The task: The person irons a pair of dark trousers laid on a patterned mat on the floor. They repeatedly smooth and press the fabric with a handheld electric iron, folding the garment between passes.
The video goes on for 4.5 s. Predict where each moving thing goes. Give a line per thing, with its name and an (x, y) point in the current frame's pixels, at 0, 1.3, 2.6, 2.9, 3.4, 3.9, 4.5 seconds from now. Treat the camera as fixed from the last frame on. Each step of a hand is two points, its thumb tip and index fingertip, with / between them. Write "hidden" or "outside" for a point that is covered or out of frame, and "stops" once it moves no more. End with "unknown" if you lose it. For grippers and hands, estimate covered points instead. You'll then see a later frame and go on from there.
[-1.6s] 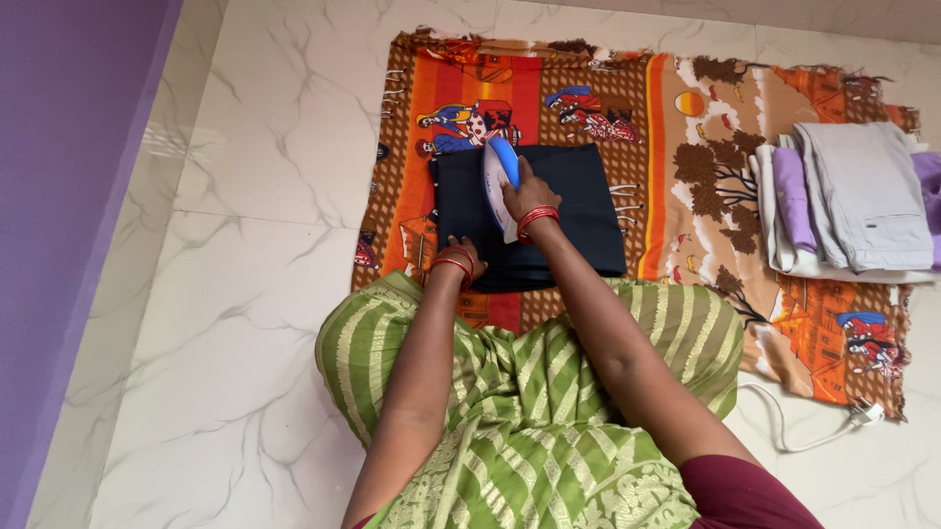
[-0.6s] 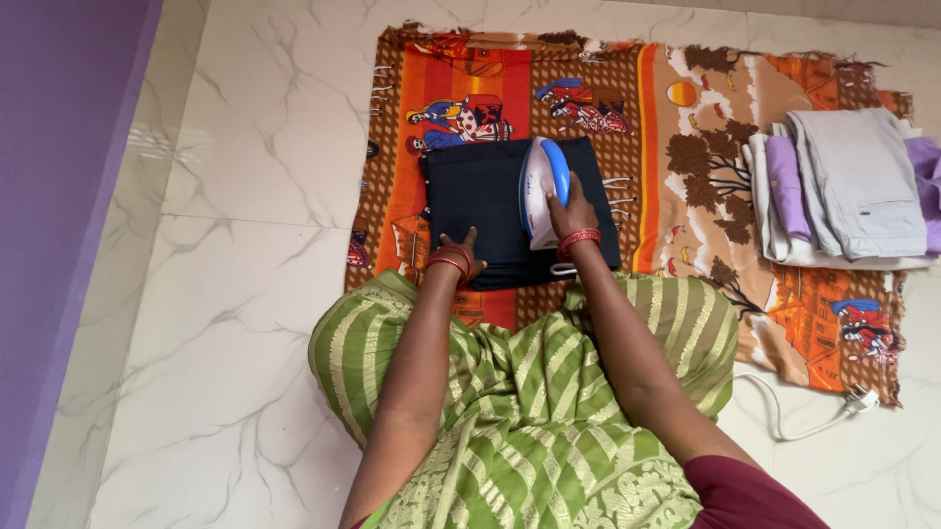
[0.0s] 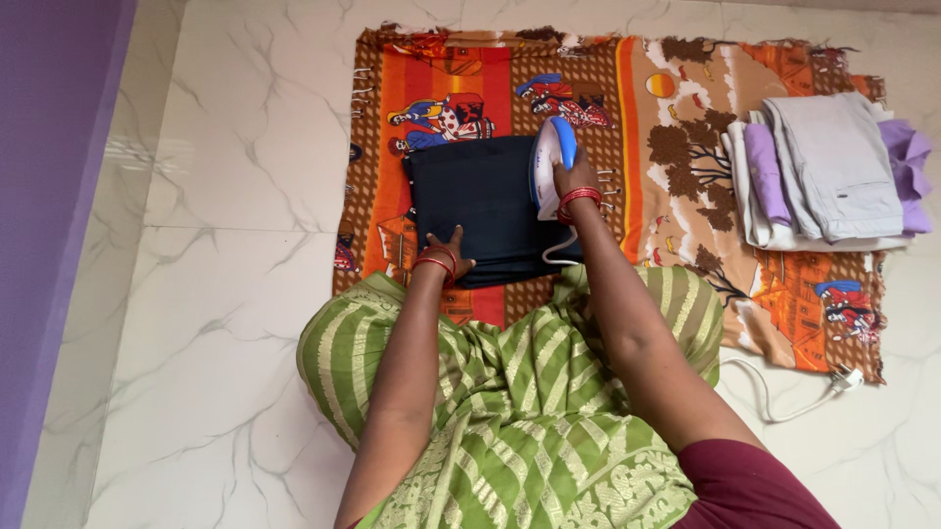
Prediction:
blue and white electric iron: (553, 166) (591, 208) (583, 193) (569, 202) (556, 190) (575, 177) (666, 202)
left hand: (473, 262)/(457, 226) (463, 256)/(452, 221) (464, 256)/(451, 221) (464, 255)/(450, 221) (467, 262)/(451, 228) (467, 264)/(450, 229) (437, 233)/(412, 224)
right hand: (556, 162)/(579, 145) (588, 218)/(620, 191) (582, 200)/(610, 180) (571, 223)/(596, 191) (559, 208)/(582, 179) (576, 187)/(601, 160) (658, 218)/(697, 189)

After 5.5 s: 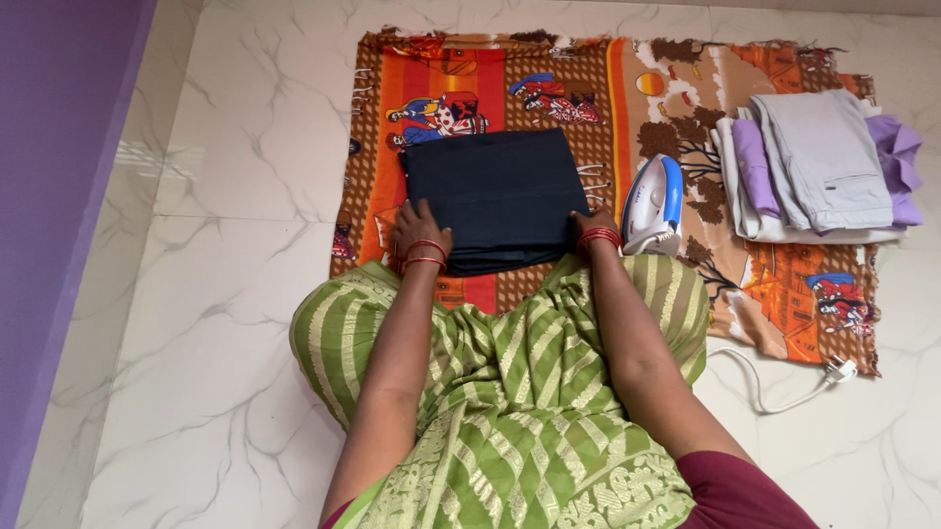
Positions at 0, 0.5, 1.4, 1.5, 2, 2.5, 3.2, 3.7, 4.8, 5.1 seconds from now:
dark navy trousers: (496, 200) (496, 186) (404, 124) (404, 136) (458, 171) (506, 194) (521, 197) stops
left hand: (450, 232)/(422, 205) (513, 277)/(487, 213) (368, 178)/(379, 160) (378, 179)/(391, 159) (444, 183)/(469, 166) (496, 203)/(496, 195) (474, 225)/(453, 236) (436, 222)/(421, 225) (509, 244)/(503, 208) (516, 207)/(489, 183)
right hand: (571, 212)/(592, 212) (579, 186)/(571, 184) (552, 209)/(543, 210) (541, 212)/(526, 217) (579, 206)/(490, 226) (573, 197)/(575, 173) (602, 201)/(633, 174) (583, 209)/(598, 200) (571, 184)/(593, 160) (555, 218)/(542, 205)

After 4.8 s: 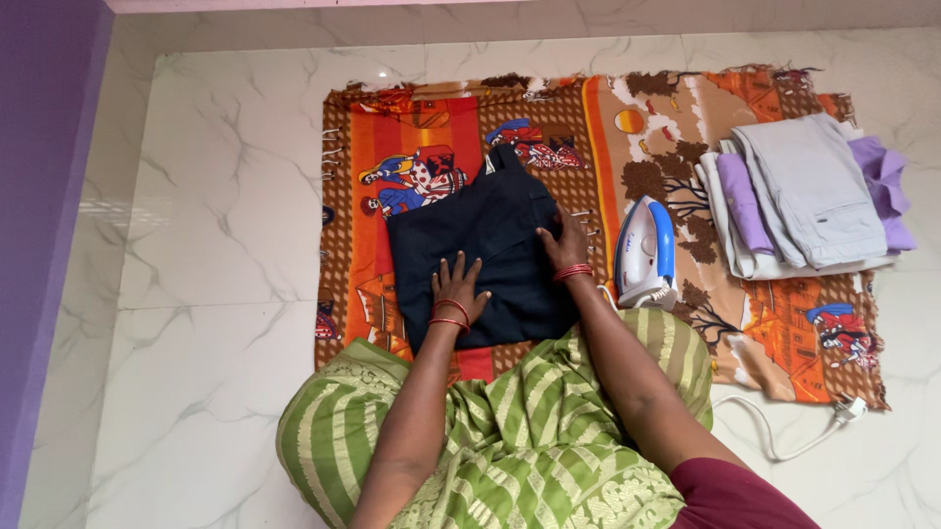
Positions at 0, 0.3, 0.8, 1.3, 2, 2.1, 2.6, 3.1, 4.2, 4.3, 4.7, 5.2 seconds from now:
blue and white electric iron: (645, 250) (645, 250) (645, 250) (645, 250) (645, 250) (645, 250) (645, 250) (645, 250) (625, 241) (625, 239) (652, 172) (500, 274)
left hand: (487, 296)/(477, 260) (488, 264)/(459, 241) (480, 273)/(474, 236) (480, 273)/(467, 248) (479, 255)/(456, 232) (481, 257)/(460, 227) (491, 285)/(463, 239) (489, 282)/(455, 241) (448, 318)/(422, 284) (450, 320)/(425, 286) (452, 319)/(427, 286) (455, 303)/(428, 277)
right hand: (541, 231)/(559, 205) (528, 270)/(514, 259) (521, 253)/(510, 248) (513, 178)/(515, 174) (495, 289)/(491, 234) (486, 286)/(488, 234) (540, 214)/(555, 185) (525, 224)/(532, 203) (646, 242)/(658, 232) (632, 244)/(645, 240) (622, 213)/(646, 197) (512, 269)/(523, 249)

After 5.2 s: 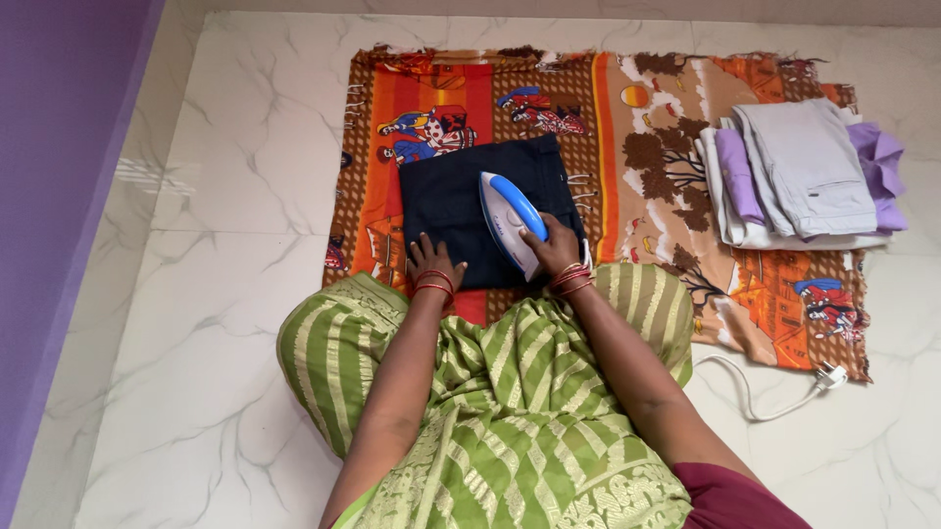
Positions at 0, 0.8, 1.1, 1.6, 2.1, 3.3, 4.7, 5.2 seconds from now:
blue and white electric iron: (513, 223) (526, 236) (526, 233) (502, 253) (494, 266) (501, 261) (519, 190) (514, 190)
left hand: (464, 267)/(439, 240) (458, 268)/(436, 235) (456, 259)/(438, 238) (390, 248)/(394, 263) outside (460, 227)/(458, 212) (508, 292)/(499, 259) (511, 294)/(499, 258)
right hand: (522, 232)/(534, 215) (541, 249)/(547, 228) (545, 241)/(550, 225) (530, 255)/(530, 242) (525, 269)/(522, 255) (514, 271)/(524, 253) (518, 189)/(542, 193) (513, 182)/(536, 189)

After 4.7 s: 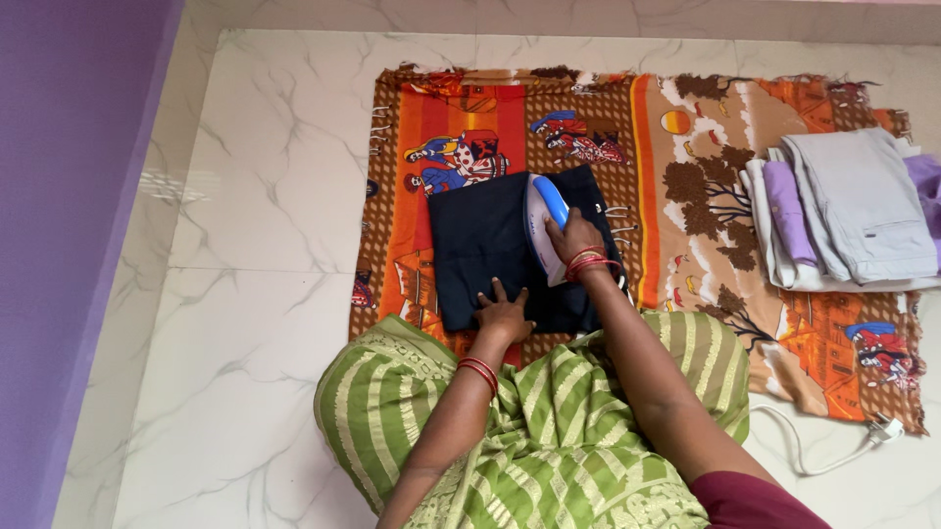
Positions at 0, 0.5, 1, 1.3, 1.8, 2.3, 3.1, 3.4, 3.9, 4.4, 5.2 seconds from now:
blue and white electric iron: (548, 223) (542, 223) (535, 222) (518, 216) (522, 217) (522, 217) (522, 217) (522, 217) (510, 208) (473, 238) (473, 249)
left hand: (534, 326)/(524, 289) (537, 327)/(524, 289) (538, 329)/(525, 289) (537, 330)/(526, 288) (535, 330)/(523, 291) (529, 330)/(519, 292) (533, 329)/(523, 286) (532, 328)/(523, 289) (528, 333)/(522, 288) (527, 336)/(518, 290) (513, 308)/(498, 310)
right hand: (546, 221)/(570, 223) (541, 213)/(564, 219) (534, 207)/(554, 215) (517, 204)/(540, 209) (610, 226)/(607, 221) (629, 283)/(634, 278) (537, 290)/(537, 285) (523, 288)/(541, 289) (514, 215)/(533, 186) (479, 237)/(484, 209) (472, 245)/(481, 221)

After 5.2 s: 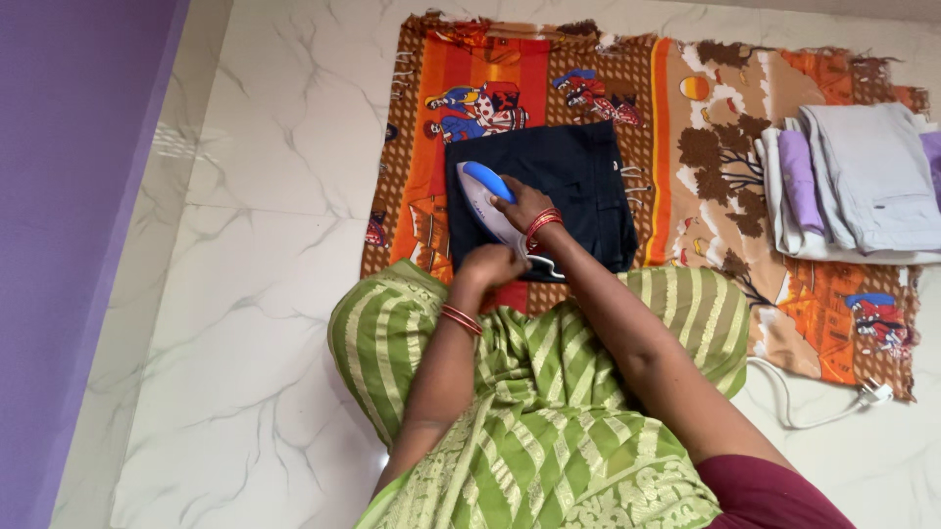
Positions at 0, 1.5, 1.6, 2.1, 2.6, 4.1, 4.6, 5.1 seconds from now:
blue and white electric iron: (493, 204) (515, 241) (521, 240) (555, 237) (566, 239) (587, 238) (620, 213) (600, 173)
left hand: (529, 266)/(513, 268) (476, 279)/(461, 244) (475, 277)/(460, 243) (472, 271)/(459, 241) (475, 272)/(460, 242) (485, 272)/(469, 238) (487, 267)/(469, 238) (506, 269)/(495, 231)
right hand: (492, 200)/(502, 177) (501, 260)/(503, 254) (505, 255)/(509, 249) (533, 235)/(538, 235) (548, 233)/(552, 234) (582, 217)/(585, 223) (624, 212)/(624, 207) (600, 176)/(608, 178)

